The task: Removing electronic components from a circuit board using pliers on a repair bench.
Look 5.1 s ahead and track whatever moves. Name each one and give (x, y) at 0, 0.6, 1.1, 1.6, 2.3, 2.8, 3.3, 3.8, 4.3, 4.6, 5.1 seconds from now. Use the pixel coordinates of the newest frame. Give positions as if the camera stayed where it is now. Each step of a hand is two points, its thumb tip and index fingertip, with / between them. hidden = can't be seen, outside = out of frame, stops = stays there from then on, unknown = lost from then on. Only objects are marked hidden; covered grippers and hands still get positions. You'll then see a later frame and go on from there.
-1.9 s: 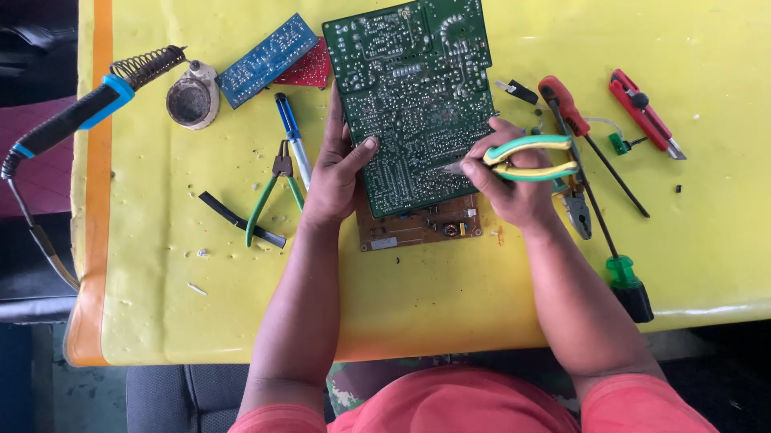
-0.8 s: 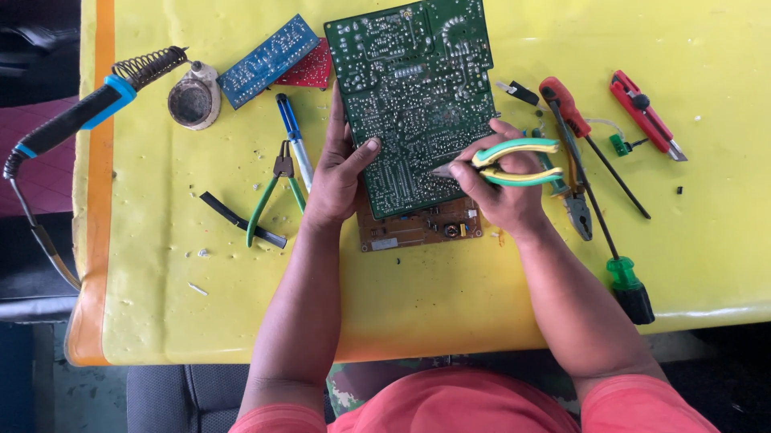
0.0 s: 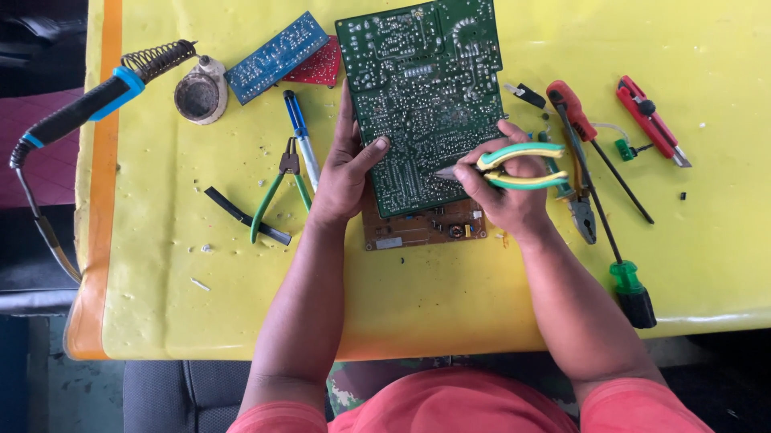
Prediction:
teal and yellow handled pliers: (499, 168) (499, 171) (494, 172) (510, 165) (498, 173) (511, 165) (520, 165) (510, 171) (514, 167) (518, 167) (506, 167)
right hand: (460, 167)/(469, 173) (457, 171)/(459, 178) (452, 173)/(461, 177) (468, 162)/(479, 158) (451, 174)/(466, 168) (469, 161)/(482, 158) (478, 159)/(489, 158) (468, 167)/(482, 165) (472, 161)/(485, 160) (474, 162)/(486, 159) (461, 168)/(473, 161)

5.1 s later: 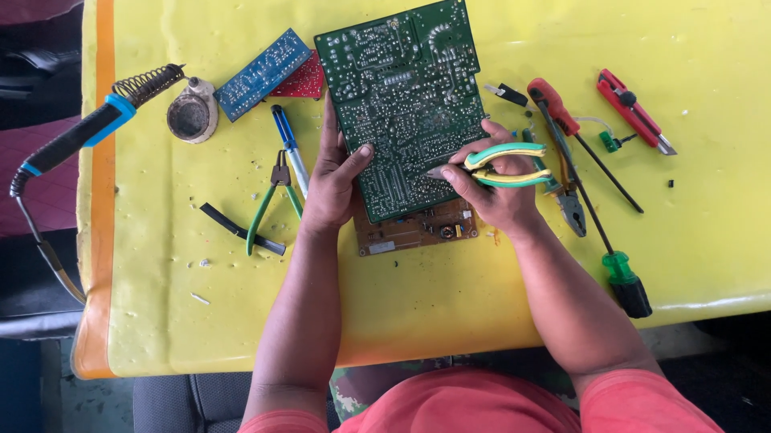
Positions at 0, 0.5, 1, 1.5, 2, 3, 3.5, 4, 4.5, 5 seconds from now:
teal and yellow handled pliers: (487, 167) (491, 165) (492, 156) (510, 146) (511, 147) (527, 138) (515, 146) (528, 139) (520, 143) (507, 151)
right hand: (443, 170)/(455, 163) (448, 167)/(458, 162) (449, 170)/(458, 160) (466, 158)/(476, 148) (466, 158)/(476, 150) (480, 150)/(491, 142) (470, 159)/(481, 151) (483, 151)/(493, 144) (476, 155)/(485, 148) (461, 160)/(471, 152)

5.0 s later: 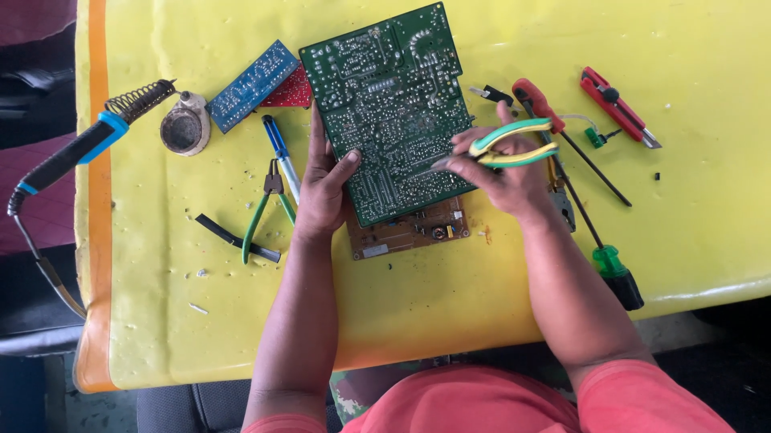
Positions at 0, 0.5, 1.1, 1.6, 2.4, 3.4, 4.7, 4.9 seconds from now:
teal and yellow handled pliers: (493, 150) (484, 155) (492, 147) (501, 141) (469, 158) (511, 137) (503, 147) (483, 158)
right hand: (448, 162)/(458, 153) (440, 166)/(450, 153) (448, 158)/(459, 145) (459, 149)/(465, 146) (430, 170)/(437, 157) (470, 134)/(480, 135) (464, 140)/(471, 142) (444, 155)/(448, 151)

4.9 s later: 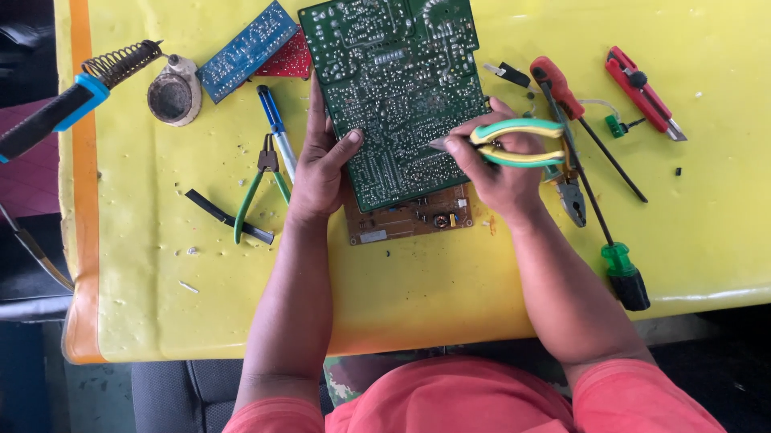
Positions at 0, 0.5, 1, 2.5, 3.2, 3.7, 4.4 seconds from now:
right hand: (451, 138)/(456, 133) (437, 150)/(447, 148) (443, 142)/(448, 138) (444, 142)/(448, 140) (456, 134)/(462, 131) (451, 138)/(456, 132) (438, 140)/(449, 132)

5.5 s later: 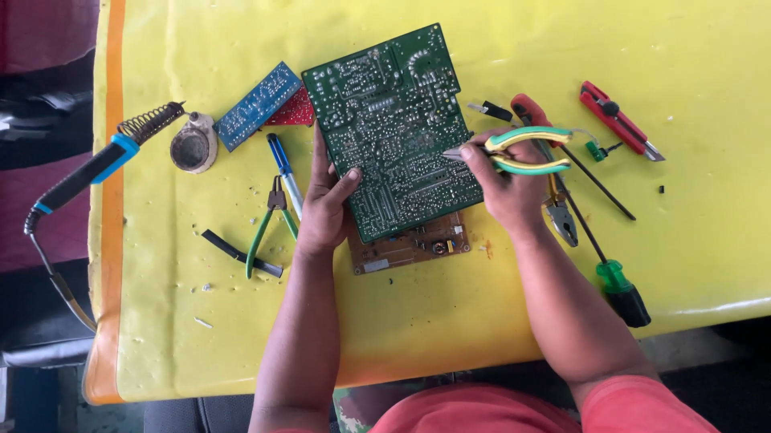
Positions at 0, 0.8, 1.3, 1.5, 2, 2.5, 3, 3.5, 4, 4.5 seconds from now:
large green circuit board: (390, 135) (391, 133) (390, 134) (390, 134) (391, 134) (390, 135) (392, 134) (392, 134) (392, 133) (256, 184)
teal and yellow handled pliers: (506, 152) (497, 149) (499, 153) (500, 153) (498, 155) (501, 159) (506, 157) (502, 156) (507, 155) (368, 174)
left hand: (354, 168)/(315, 123) (355, 166)/(315, 121) (355, 168)/(315, 122) (354, 167)/(316, 123) (356, 167)/(316, 121) (354, 166)/(316, 122) (353, 166)/(316, 122) (355, 167)/(317, 122) (353, 167)/(315, 123) (245, 235)/(187, 199)
right hand: (465, 148)/(473, 146) (462, 148)/(467, 143) (459, 151)/(466, 150) (455, 145)/(461, 143) (456, 148)/(462, 144) (462, 159)/(467, 158) (468, 151)/(470, 151) (465, 148)/(467, 149) (472, 148)/(475, 152) (326, 178)/(332, 178)

